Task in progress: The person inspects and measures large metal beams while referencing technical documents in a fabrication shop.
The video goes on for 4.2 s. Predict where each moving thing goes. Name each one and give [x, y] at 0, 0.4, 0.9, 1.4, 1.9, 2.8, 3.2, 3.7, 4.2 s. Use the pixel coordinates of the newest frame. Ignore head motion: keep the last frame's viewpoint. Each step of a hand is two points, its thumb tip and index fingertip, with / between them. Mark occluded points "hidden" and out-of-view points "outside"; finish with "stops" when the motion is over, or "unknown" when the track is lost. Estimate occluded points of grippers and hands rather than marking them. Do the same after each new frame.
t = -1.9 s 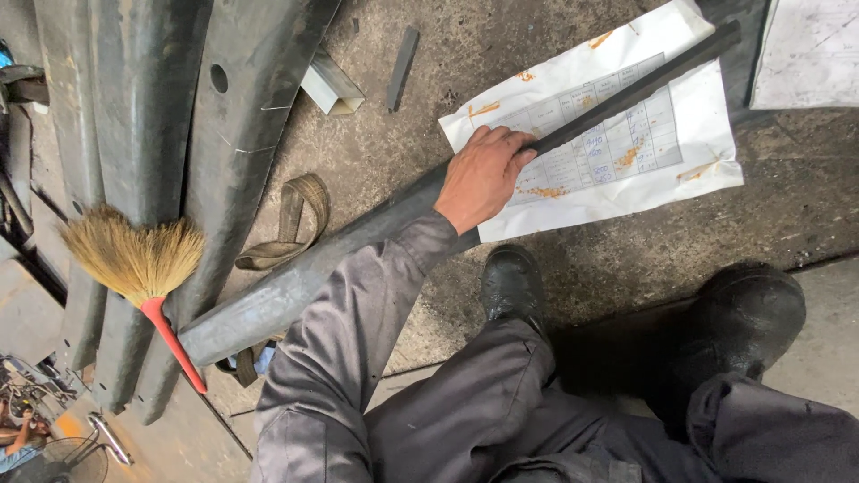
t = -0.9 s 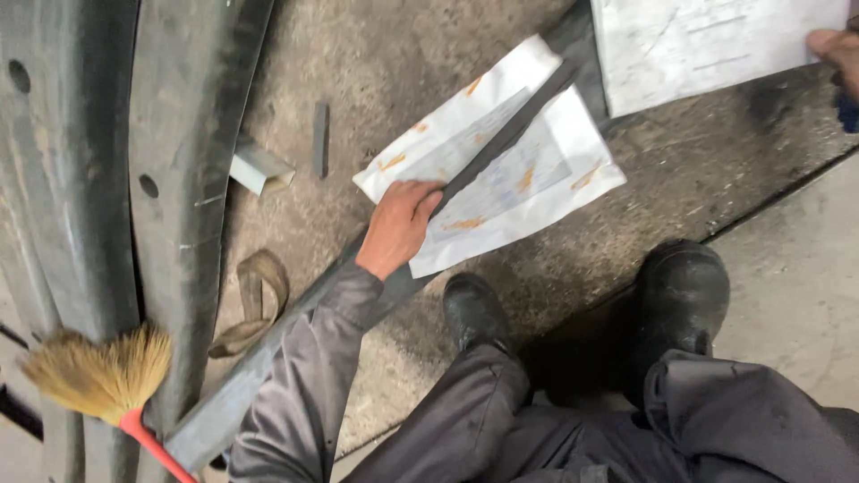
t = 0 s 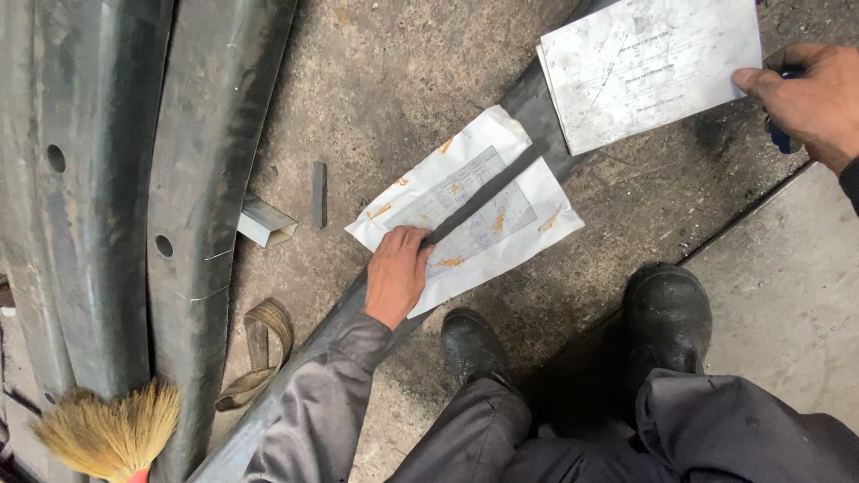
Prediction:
long dark flat metal strip: [481, 197] [482, 195] [474, 195] [470, 192] [472, 203] [467, 191] [461, 187] stops
smudged stack of technical drawings: [651, 70] [640, 61] [631, 55] [624, 52] [614, 62] [611, 41] [607, 33] [610, 25] [615, 23]
left hand: [429, 250]/[425, 231] [428, 252]/[425, 224] [425, 251]/[421, 221] [422, 246]/[421, 217] [418, 244]/[421, 217] [410, 232]/[412, 204] [406, 229]/[408, 201] stops
right hand: [742, 75]/[760, 80] [732, 76]/[755, 80] [718, 80]/[743, 82] [707, 75]/[732, 74] [688, 83]/[714, 82] [688, 66]/[714, 62] [684, 60]/[707, 59] [688, 56]/[711, 52] [693, 55]/[719, 50]

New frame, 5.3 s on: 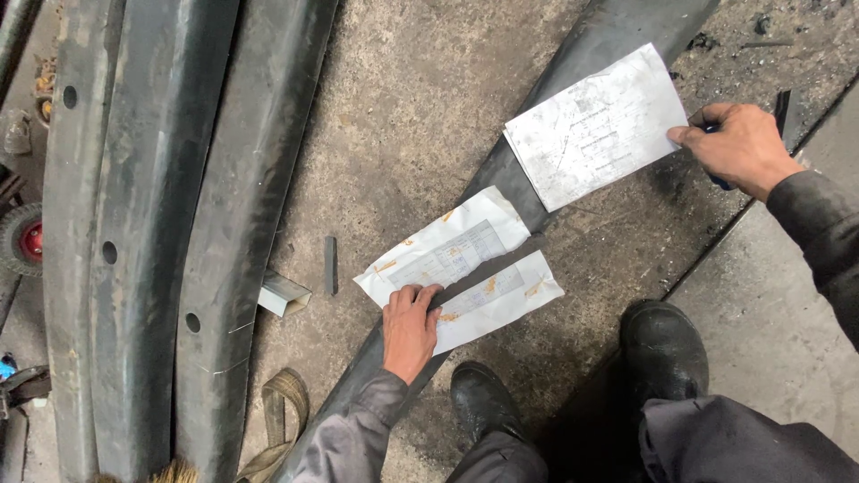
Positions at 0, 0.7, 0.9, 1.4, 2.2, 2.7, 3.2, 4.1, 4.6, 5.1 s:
long dark flat metal strip: [485, 270] [484, 268] [484, 267] [483, 265] [482, 264] [479, 260] [477, 260] [471, 259] [472, 245] [469, 240]
smudged stack of technical drawings: [597, 127] [599, 125] [599, 124] [598, 122] [595, 118] [590, 113] [587, 111] [569, 116] [572, 93] [575, 84]
left hand: [438, 314]/[437, 286] [437, 309]/[436, 283] [436, 309]/[436, 282] [435, 309]/[435, 282] [435, 305]/[434, 279] [432, 303]/[431, 277] [430, 303]/[429, 277] [428, 302]/[427, 276] [432, 291]/[431, 261] [431, 286]/[429, 258]
right hand: [674, 137]/[696, 134] [676, 135]/[707, 121] [678, 134]/[705, 124] [675, 132]/[702, 126] [675, 129]/[696, 122] [669, 122]/[689, 117] [665, 120]/[688, 115] [643, 117]/[661, 108] [652, 89]/[667, 82] [659, 78]/[676, 65]

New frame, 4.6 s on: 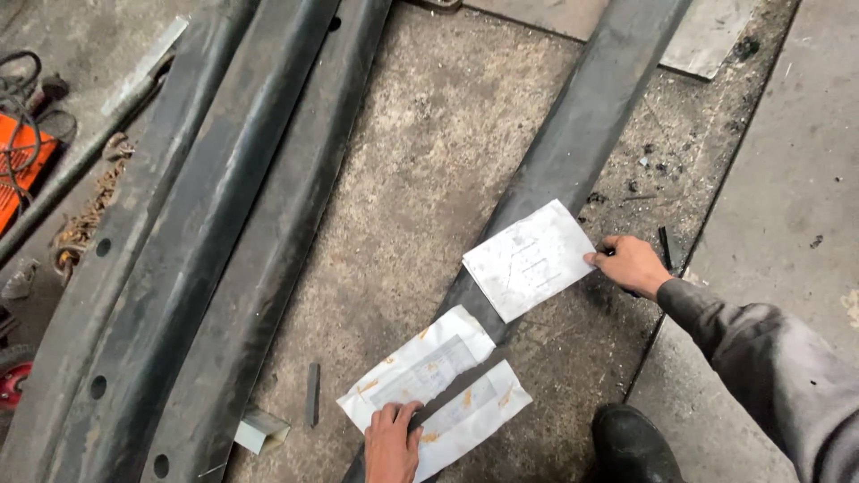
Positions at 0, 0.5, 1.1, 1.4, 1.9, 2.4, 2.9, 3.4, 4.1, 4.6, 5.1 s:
long dark flat metal strip: [458, 386] [455, 382] [457, 380] [460, 381] [456, 385] [454, 391] [456, 402] [456, 406] [460, 410] [462, 416] [462, 426]
smudged stack of technical drawings: [532, 260] [532, 254] [527, 256] [530, 261] [525, 258] [522, 261] [524, 267] [527, 274] [542, 281] [550, 288] [552, 295]
left hand: [419, 434]/[419, 401] [418, 430]/[418, 400] [425, 421]/[421, 397] [428, 417]/[423, 398] [417, 437]/[415, 404] [419, 447]/[416, 414] [422, 457]/[419, 426] [419, 458]/[417, 429] [420, 457]/[419, 430] [422, 460]/[421, 429] [420, 469]/[421, 438]
right hand: [589, 258]/[602, 254] [591, 251]/[605, 243] [593, 251]/[605, 240] [590, 255]/[608, 238] [583, 253]/[599, 240] [578, 255]/[592, 245] [578, 260]/[592, 248] [581, 269]/[594, 262] [598, 283]/[615, 274] [604, 291]/[627, 282] [608, 300]/[630, 292]

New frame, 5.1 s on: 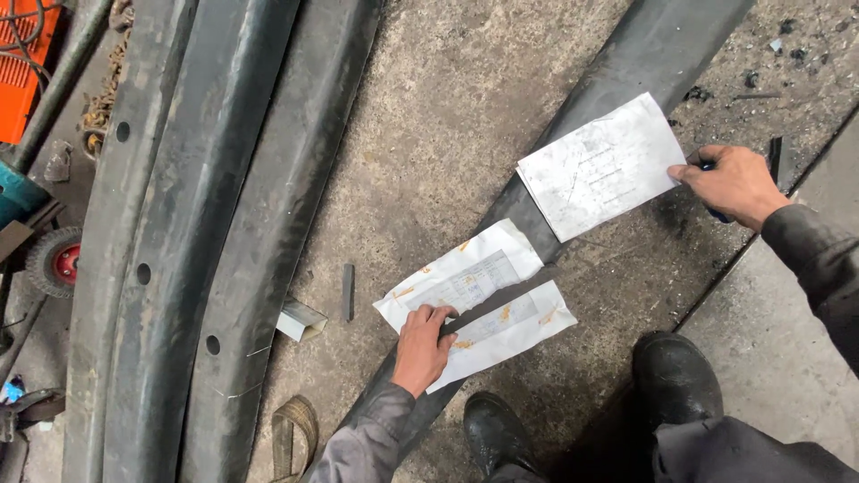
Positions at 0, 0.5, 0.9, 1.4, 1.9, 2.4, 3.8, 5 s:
long dark flat metal strip: [495, 302] [495, 309] [495, 314] [492, 317] [494, 321] [499, 324] stops
smudged stack of technical drawings: [603, 166] [600, 176] [600, 184] [596, 188] [589, 190] [580, 199] [570, 202] [571, 204]
left hand: [453, 339]/[454, 312] [452, 346]/[452, 321] [451, 352]/[452, 326] [449, 357]/[450, 330] [453, 358]/[454, 331] [458, 361]/[458, 333] [453, 366]/[452, 338] [454, 368]/[453, 339]
right hand: [673, 171]/[699, 162] [670, 184]/[693, 181] [670, 191]/[694, 186] [664, 195]/[684, 193] [658, 193]/[679, 190] [646, 201]/[669, 195] [635, 203]/[654, 198] [638, 204]/[658, 198]

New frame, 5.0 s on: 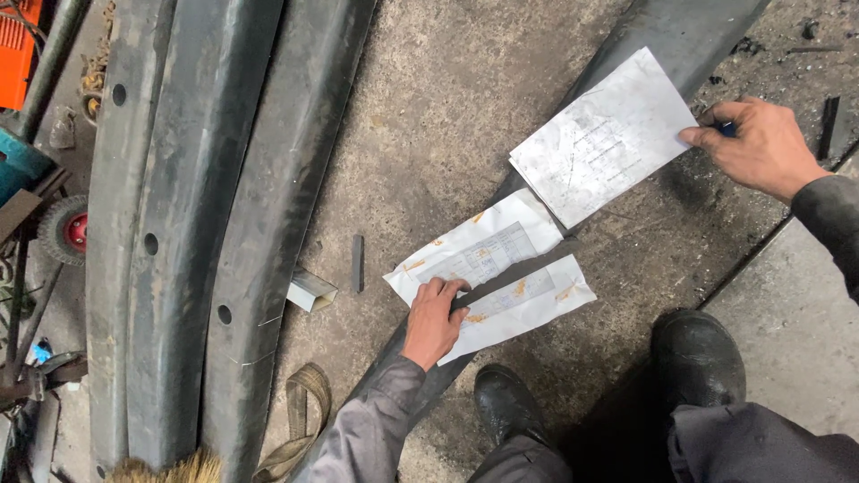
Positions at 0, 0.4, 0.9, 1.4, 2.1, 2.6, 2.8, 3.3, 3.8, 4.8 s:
long dark flat metal strip: [510, 275] [509, 274] [507, 274] [508, 271] [509, 269] [506, 268] [506, 265] [511, 260] stops
smudged stack of technical drawings: [604, 138] [605, 135] [609, 136] [610, 131] [611, 130] [608, 129] [607, 125] stops
left hand: [466, 313]/[466, 286] [465, 312]/[465, 286] [464, 310]/[465, 284] [464, 308]/[465, 281] [462, 306]/[461, 279] [460, 304]/[459, 276] [461, 303]/[461, 276] [463, 299]/[462, 272] stops
right hand: [683, 140]/[708, 132] [686, 140]/[708, 137] [689, 140]/[712, 135] [691, 136]/[714, 134] [692, 134]/[723, 131] [688, 132]/[712, 127] [686, 129]/[712, 118] [693, 121]/[727, 111] [689, 123]/[715, 115] [692, 119]/[711, 110]

